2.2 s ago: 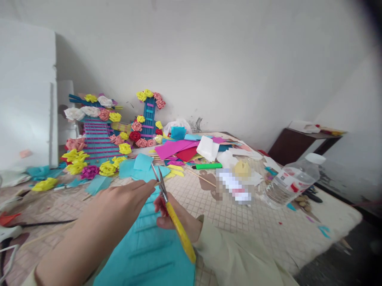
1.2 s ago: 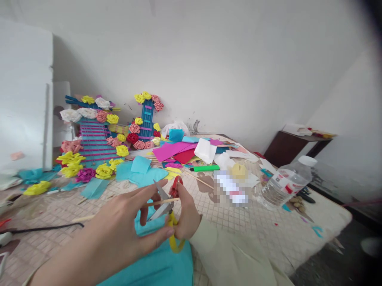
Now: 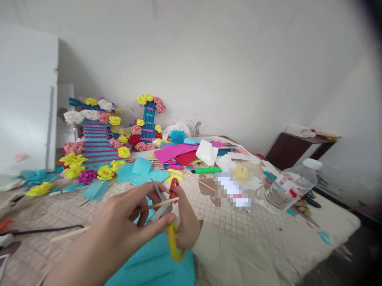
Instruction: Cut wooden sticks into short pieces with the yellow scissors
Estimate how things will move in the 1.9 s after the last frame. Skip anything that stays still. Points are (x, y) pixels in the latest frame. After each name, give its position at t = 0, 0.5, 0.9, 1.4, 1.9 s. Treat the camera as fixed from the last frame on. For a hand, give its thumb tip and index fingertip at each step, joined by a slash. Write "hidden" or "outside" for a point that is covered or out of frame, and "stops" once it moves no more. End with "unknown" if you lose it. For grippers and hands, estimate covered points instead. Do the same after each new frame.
long wooden stick: (116, 218) (122, 214) (109, 216) (105, 219) (92, 220)
left hand: (174, 213)/(168, 199) (165, 210)/(167, 201) (157, 202)/(164, 199) (152, 197)/(158, 196) (152, 201)/(154, 196)
right hand: (162, 228)/(166, 190) (165, 224)/(167, 195) (157, 235)/(164, 190) (160, 240)/(157, 190) (157, 232)/(158, 203)

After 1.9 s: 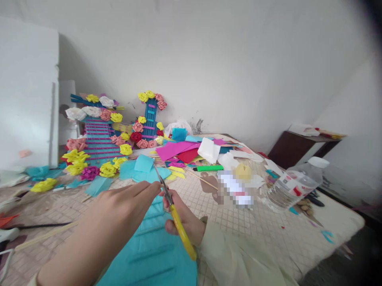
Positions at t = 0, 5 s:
yellow-handled scissors: (173, 209) (177, 201)
long wooden stick: (95, 216) (154, 180)
right hand: (160, 228)/(160, 200) (163, 211)/(170, 198)

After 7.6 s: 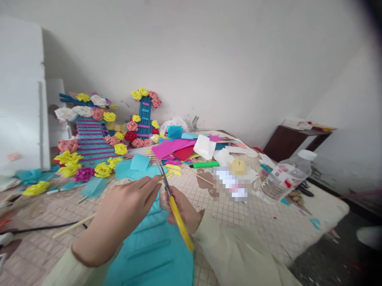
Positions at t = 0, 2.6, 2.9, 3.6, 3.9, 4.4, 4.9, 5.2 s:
long wooden stick: (109, 209) (119, 227) (123, 210) (107, 215) (105, 214) (104, 212) (103, 210) (106, 207)
left hand: (156, 188)/(161, 181) (177, 219)/(176, 194) (165, 199)/(165, 181) (150, 193)/(158, 190) (147, 195)/(156, 190) (147, 196)/(157, 186) (142, 194)/(154, 185) (144, 193)/(155, 183)

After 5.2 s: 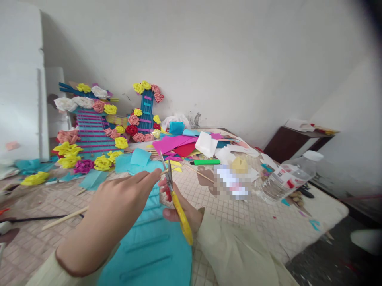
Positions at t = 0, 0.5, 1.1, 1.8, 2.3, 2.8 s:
left hand: (145, 187)/(157, 178) (144, 187)/(158, 175) (146, 185)/(158, 178) (151, 186)/(157, 182) (151, 186)/(158, 181) (157, 186)/(161, 179)
right hand: (163, 215)/(158, 184) (161, 214)/(158, 188) (163, 211)/(158, 188) (164, 207)/(161, 193) (160, 204)/(162, 193) (163, 209)/(165, 191)

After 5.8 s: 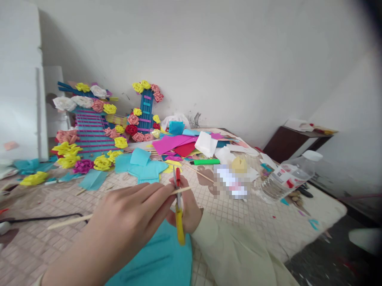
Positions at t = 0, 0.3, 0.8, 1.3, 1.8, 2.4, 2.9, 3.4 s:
yellow-handled scissors: (178, 206) (176, 198) stops
long wooden stick: (119, 208) (114, 204) (106, 204) (111, 199) (107, 199) (103, 202) (102, 205) (106, 206)
left hand: (170, 200)/(173, 196) (163, 185)/(164, 180) (151, 187)/(160, 181) (144, 186)/(158, 177) (151, 182)/(156, 176) (146, 188)/(155, 180) (144, 190)/(154, 185) (142, 189)/(156, 184)
right hand: (162, 212)/(169, 179) (159, 214)/(163, 183) (159, 222)/(160, 180) (159, 221)/(158, 182) (158, 220)/(158, 185) (159, 215)/(158, 190) (159, 214)/(158, 192) (154, 219)/(161, 193)

